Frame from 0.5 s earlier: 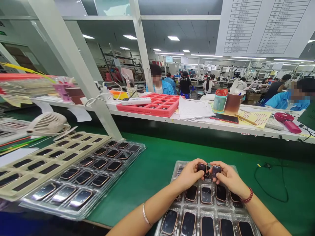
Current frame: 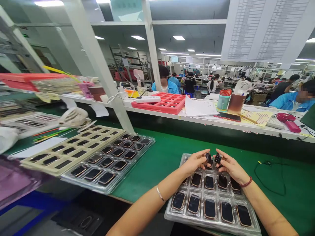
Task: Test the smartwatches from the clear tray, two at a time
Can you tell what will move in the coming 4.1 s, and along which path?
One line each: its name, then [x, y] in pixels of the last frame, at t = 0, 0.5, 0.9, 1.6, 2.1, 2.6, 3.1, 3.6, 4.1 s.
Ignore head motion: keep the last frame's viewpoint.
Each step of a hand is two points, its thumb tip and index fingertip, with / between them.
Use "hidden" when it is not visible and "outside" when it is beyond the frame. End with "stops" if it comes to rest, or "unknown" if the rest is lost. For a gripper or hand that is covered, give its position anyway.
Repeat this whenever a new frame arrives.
rose-gold smartwatch: [209, 158] [210, 162] [211, 161] [208, 159] [196, 152] [170, 145] [147, 138] stops
rose-gold smartwatch: [198, 162] [198, 162] [198, 162] [198, 162] [198, 162] [198, 162] [198, 161] [204, 150] [207, 154]
rose-gold smartwatch: [209, 163] [209, 163] [209, 163] [209, 163] [209, 163] [209, 163] [207, 163] [212, 159] [218, 157]
left hand: [210, 158]/[211, 150] [211, 162]/[212, 154] [211, 161]/[212, 156] [209, 163]/[211, 155] [195, 151]/[197, 150] [149, 135]/[146, 132] [197, 159]/[198, 157] [206, 152]/[207, 150] [207, 152]/[210, 148]
right hand: [221, 161]/[217, 150] [220, 163]/[215, 156] [219, 164]/[215, 156] [219, 162]/[215, 154] [218, 166]/[215, 159] [210, 162]/[208, 163] [203, 157]/[203, 161] [211, 160]/[212, 159] [220, 155]/[215, 150]

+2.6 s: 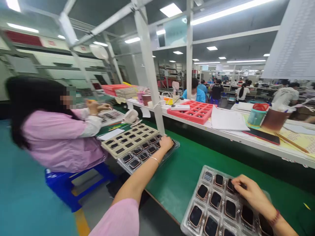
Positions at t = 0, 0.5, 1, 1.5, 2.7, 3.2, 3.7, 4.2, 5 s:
rose-gold smartwatch: [193, 153] [174, 142] stops
rose-gold smartwatch: [240, 186] hidden hidden hidden [209, 170] stops
rose-gold smartwatch: [219, 180] [220, 179] [228, 169] [231, 174] [227, 174] stops
rose-gold smartwatch: [231, 186] [230, 183] [236, 181] [244, 181] [241, 182] stops
left hand: [177, 139]/[174, 136] [218, 176]/[220, 174] [230, 172]/[231, 169] [231, 174]/[234, 168] [227, 171]/[231, 173] [231, 179]/[233, 176] [231, 178]/[232, 175] [231, 178]/[233, 176] [228, 180]/[232, 174]
right hand: [233, 185]/[231, 185] [226, 176]/[225, 180] [235, 183]/[237, 182] [247, 181]/[241, 173] [240, 177]/[236, 176] [239, 182]/[236, 177] [238, 181]/[235, 178] [238, 181]/[234, 179] [238, 184]/[233, 176]

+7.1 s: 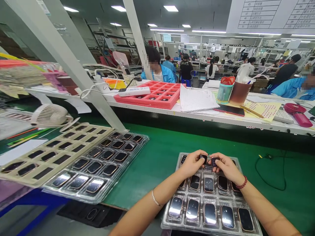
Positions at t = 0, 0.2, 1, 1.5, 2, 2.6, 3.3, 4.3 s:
right hand: [213, 160]/[209, 158] [213, 160]/[209, 158] [213, 164]/[209, 156] [213, 166]/[209, 156] [213, 164]/[208, 157] [216, 167]/[209, 156] [214, 164]/[209, 158] [214, 161]/[209, 158]

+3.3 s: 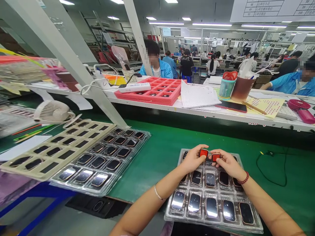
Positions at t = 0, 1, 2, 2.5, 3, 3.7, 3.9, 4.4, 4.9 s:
rose-gold smartwatch: [216, 157] [216, 157] [219, 157] [218, 156] [218, 157] [217, 157] [217, 156] [220, 150] [220, 152]
right hand: [216, 159]/[211, 153] [216, 157]/[211, 154] [215, 159]/[213, 156] [216, 161]/[213, 155] [216, 163]/[213, 156] [216, 161]/[212, 152] [217, 160]/[212, 151] [219, 155]/[217, 145] [220, 156]/[216, 147]

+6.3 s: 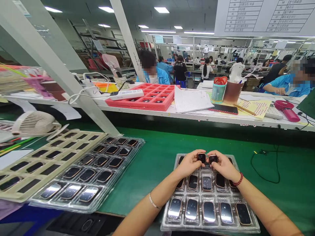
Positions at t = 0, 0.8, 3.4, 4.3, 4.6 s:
rose-gold smartwatch: [201, 158] [200, 158] [199, 156] [191, 169] [187, 176]
rose-gold smartwatch: [213, 159] [213, 160] [216, 200] [252, 188] [258, 186]
right hand: [211, 164]/[207, 156] [211, 165]/[207, 157] [224, 192]/[204, 181] unknown

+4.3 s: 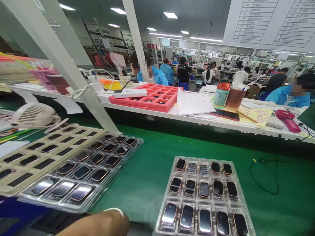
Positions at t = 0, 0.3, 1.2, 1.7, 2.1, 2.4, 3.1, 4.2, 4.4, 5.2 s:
rose-gold smartwatch: [191, 175] [187, 183] [197, 158] [201, 161] [201, 160] [202, 162] [197, 161] [194, 169] stops
rose-gold smartwatch: [253, 200] [259, 198] [212, 161] [208, 162] [208, 162] [209, 162] [210, 163] [205, 168] stops
rose-gold smartwatch: [216, 167] [216, 167] hidden hidden hidden hidden hidden [218, 166] [209, 152] [212, 155]
rose-gold smartwatch: [227, 168] [227, 168] hidden hidden hidden hidden hidden [229, 170] [223, 160] [220, 157]

